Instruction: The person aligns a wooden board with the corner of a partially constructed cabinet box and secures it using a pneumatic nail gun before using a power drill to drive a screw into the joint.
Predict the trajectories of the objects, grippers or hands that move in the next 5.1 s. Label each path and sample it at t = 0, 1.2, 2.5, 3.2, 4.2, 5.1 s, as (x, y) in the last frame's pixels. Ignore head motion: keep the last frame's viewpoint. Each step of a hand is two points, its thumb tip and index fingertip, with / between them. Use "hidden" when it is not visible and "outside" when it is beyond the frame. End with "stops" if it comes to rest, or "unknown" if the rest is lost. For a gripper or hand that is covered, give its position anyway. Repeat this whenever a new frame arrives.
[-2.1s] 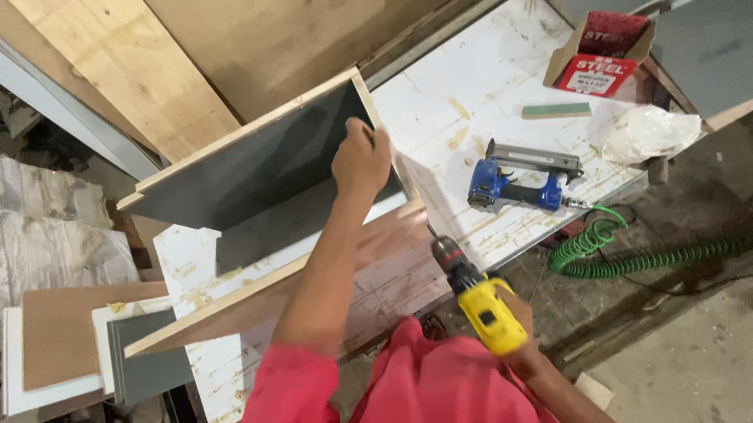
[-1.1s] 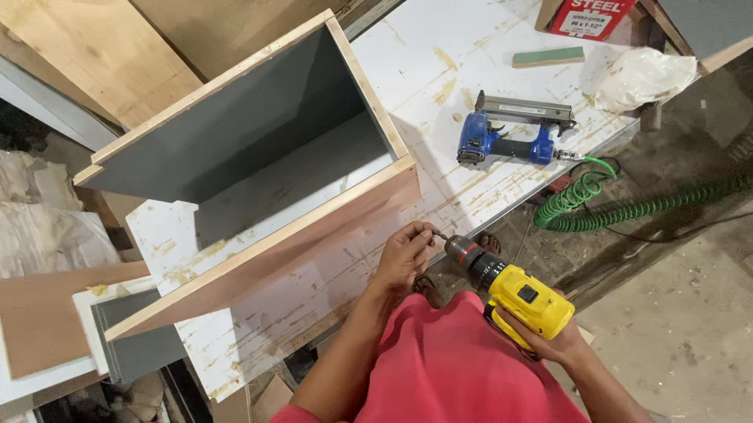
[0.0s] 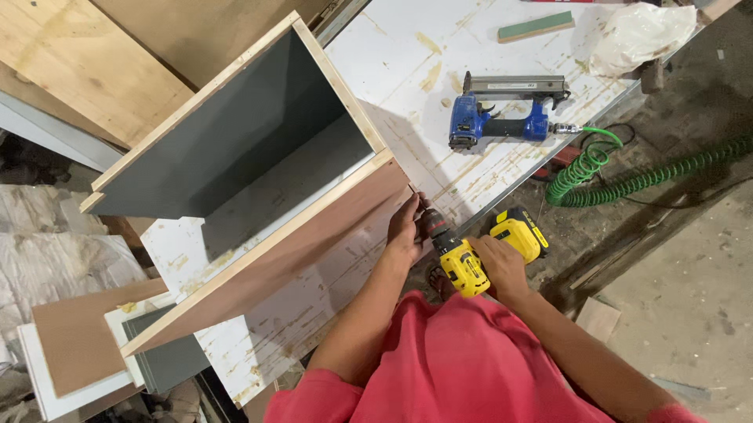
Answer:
yellow cordless drill: (473, 256) (467, 252) (464, 252) (465, 248) (461, 244) (457, 235)
black screw: (413, 192) (407, 186) (407, 186) (407, 186) (405, 184) (402, 181)
left hand: (418, 200)/(424, 199) (413, 196)/(418, 198) (340, 72)/(309, 67) (341, 74)/(314, 70) (339, 77)/(310, 69) (340, 74)/(321, 74)
right hand: (469, 259)/(466, 247) (470, 245)/(466, 254) (460, 250)/(459, 240) (460, 248)/(461, 241) (461, 237)/(456, 230) (454, 240)/(457, 234)

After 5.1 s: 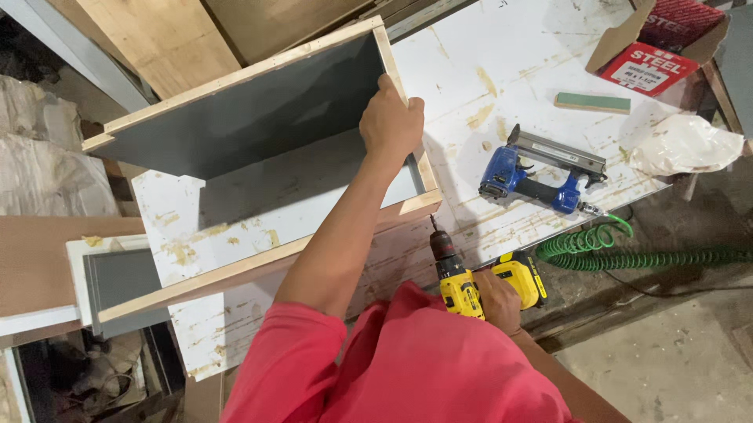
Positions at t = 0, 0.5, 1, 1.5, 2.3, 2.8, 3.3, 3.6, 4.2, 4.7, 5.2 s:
yellow cordless drill: (471, 288) (468, 282) (497, 302) (505, 338) (512, 326) (506, 317) (473, 336) (468, 346) (464, 314) (455, 307) (456, 306)
black screw: hidden hidden hidden hidden (446, 247) (449, 249) (435, 256) (436, 261) (438, 239) (437, 233) (437, 231)
left hand: (413, 104)/(392, 95) (410, 110)/(382, 91) (437, 218)/(441, 199) (431, 286)/(438, 286) (439, 241)/(448, 248) (446, 237)/(449, 244) (435, 245)/(434, 251) (437, 253)/(435, 260) (438, 237)/(443, 239) (439, 232)/(443, 232) (439, 231)/(442, 231)
right hand: (466, 292)/(470, 287) (470, 276)/(465, 274) (502, 305)/(500, 310) (487, 353)/(493, 352) (501, 347)/(500, 333) (490, 335)/(494, 328) (456, 350)/(458, 343) (448, 357)/(448, 355) (449, 314)/(445, 310) (443, 308)/(441, 300) (442, 307)/(443, 304)

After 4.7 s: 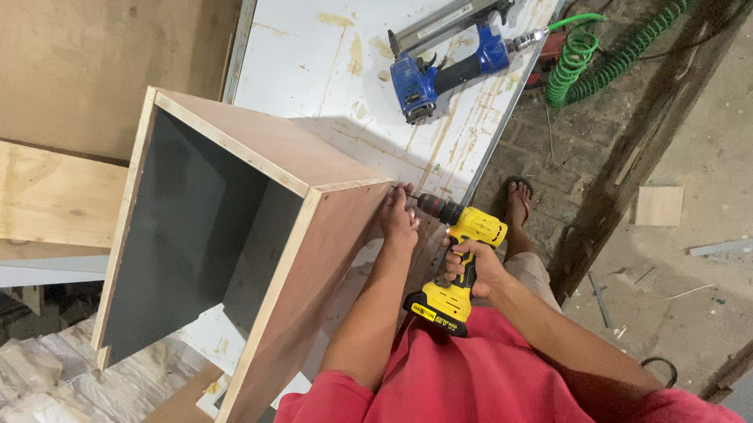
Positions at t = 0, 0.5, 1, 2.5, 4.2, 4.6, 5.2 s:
yellow cordless drill: (466, 244) (463, 244) (461, 247) (449, 243) (476, 240) (698, 305) (686, 294)
plywood cabinet box with gray lining: (235, 256) (235, 256) (235, 256) (231, 245) (242, 214) (280, 193) (332, 164)
left hand: (400, 190)/(404, 186) (399, 189)/(402, 186) (387, 266)/(393, 284) (229, 136)/(215, 123) (238, 129)/(224, 142) unknown
right hand: (455, 254)/(449, 248) (451, 256)/(451, 252) (449, 257)/(448, 254) (434, 251)/(436, 253) (458, 247)/(462, 254) (665, 293)/(662, 287) (651, 292)/(648, 280)

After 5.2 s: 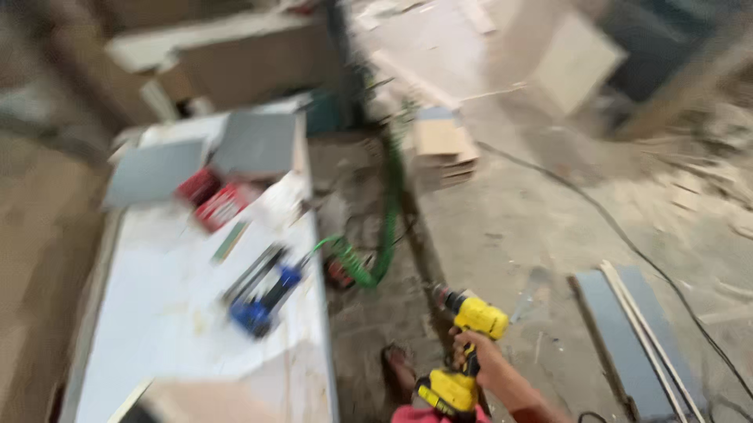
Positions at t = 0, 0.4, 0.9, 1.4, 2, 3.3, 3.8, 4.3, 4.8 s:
yellow cordless drill: (469, 333) (431, 306) (331, 289) (319, 277) (297, 272) (293, 292) (276, 307) (272, 328) (263, 331)
plywood cabinet box with gray lining: (200, 407) outside outside outside stops
black screw: hidden hidden hidden hidden hidden (281, 408) outside outside outside
left hand: (247, 402)/(229, 386) outside outside (338, 422)/(333, 414) (289, 402)/(285, 397) (279, 419)/(274, 413) outside outside outside
right hand: (458, 344)/(453, 340) (425, 324)/(420, 320) (342, 310)/(337, 311) (344, 292)/(327, 298) (316, 254)/(305, 276) (322, 276)/(298, 296) (302, 302)/(296, 319) (301, 320)/(302, 340) (288, 325)/(300, 341)

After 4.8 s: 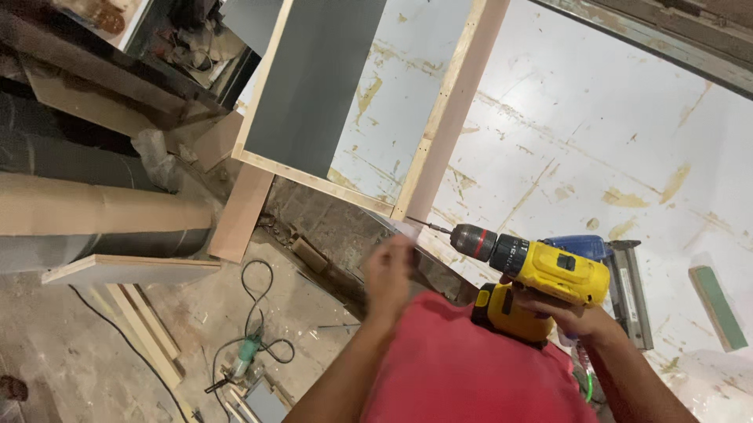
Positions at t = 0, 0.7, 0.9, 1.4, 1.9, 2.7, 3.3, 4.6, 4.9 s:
yellow cordless drill: (546, 273) (555, 284) (555, 290) (555, 301) (555, 319) (534, 302) (563, 300) (546, 309) (556, 310)
plywood cabinet box with gray lining: (360, 106) (358, 111) (356, 114) (352, 114) (356, 117) (352, 121) stops
black screw: (415, 220) (420, 233) (419, 238) (424, 251) (430, 260) hidden hidden hidden hidden
black screw: hidden hidden hidden hidden hidden hidden (412, 249) (450, 247) (457, 247)
left hand: (409, 238)/(417, 247) (373, 160)/(357, 179) (372, 162)/(359, 177) (373, 161)/(356, 181) (374, 163)/(355, 183) (374, 164)/(355, 186) (415, 265)/(421, 248) (443, 237)/(449, 235) (447, 243)/(455, 243)
right hand: (525, 300)/(499, 293) (532, 318)/(517, 296) (535, 324)/(522, 301) (544, 339)/(533, 312) (578, 303)/(579, 363) (538, 275)/(520, 324) (543, 325)/(534, 303) (539, 343)/(535, 321) (542, 345)/(538, 322)

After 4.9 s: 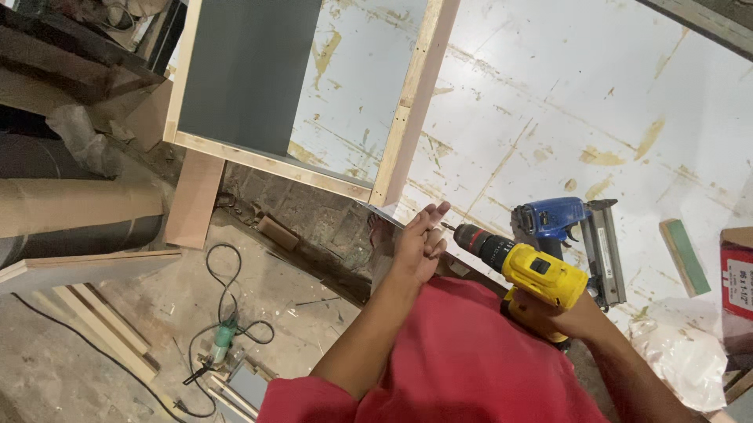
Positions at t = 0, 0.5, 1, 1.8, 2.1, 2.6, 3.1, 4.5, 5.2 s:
yellow cordless drill: (537, 274) (528, 275) (526, 273) (501, 249) (502, 247) (499, 247) (492, 244) (536, 264) (494, 254)
black screw: (437, 220) (434, 221) (432, 221) (402, 204) (401, 203) (401, 203) (390, 204) (440, 212) (395, 214)
left hand: (426, 216)/(434, 216) (424, 213)/(437, 209) (421, 215)/(433, 211) (405, 209)/(411, 198) (406, 207)/(411, 197) (407, 208)/(412, 200) (400, 209)/(410, 207) (432, 209)/(446, 210) (401, 217)/(410, 214)
right hand: (524, 309)/(519, 286) (518, 310)/(514, 287) (513, 306)/(509, 283) (482, 262)/(499, 273) (483, 266)/(498, 276) (475, 261)/(488, 276) (464, 257)/(478, 272) (502, 285)/(516, 298) (473, 276)/(478, 273)

